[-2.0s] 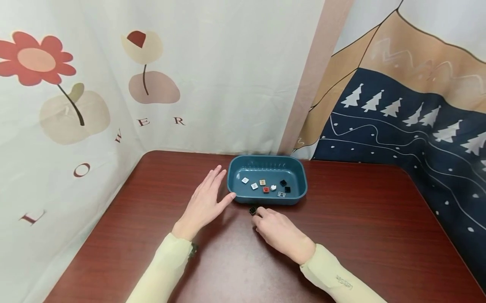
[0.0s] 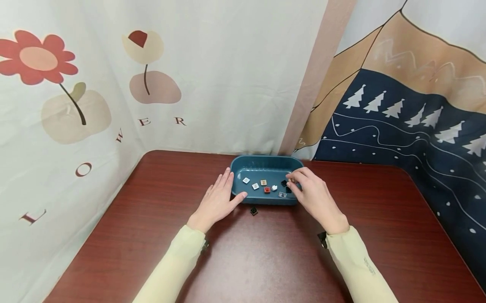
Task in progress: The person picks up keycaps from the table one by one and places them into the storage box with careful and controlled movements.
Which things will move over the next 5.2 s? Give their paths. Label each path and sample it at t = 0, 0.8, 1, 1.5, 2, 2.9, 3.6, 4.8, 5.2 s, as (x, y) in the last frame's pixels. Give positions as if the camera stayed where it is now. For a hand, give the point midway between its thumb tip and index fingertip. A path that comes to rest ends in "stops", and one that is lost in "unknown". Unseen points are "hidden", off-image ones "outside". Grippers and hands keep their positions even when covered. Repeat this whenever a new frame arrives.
right hand: (281, 183) (273, 179) (272, 180) (272, 181) (275, 178) (265, 195) (248, 214) (243, 223) (251, 223)

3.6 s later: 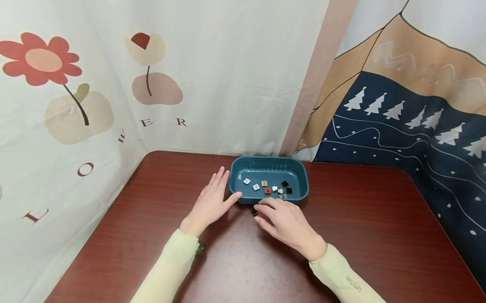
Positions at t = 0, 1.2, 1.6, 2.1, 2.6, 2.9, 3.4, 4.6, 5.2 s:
left hand: (227, 182) (213, 186) (215, 186) (221, 187) (227, 185) stops
right hand: (248, 214) (243, 223) (252, 223) (257, 222) (265, 210) (270, 199) (274, 184) (268, 179) (271, 179)

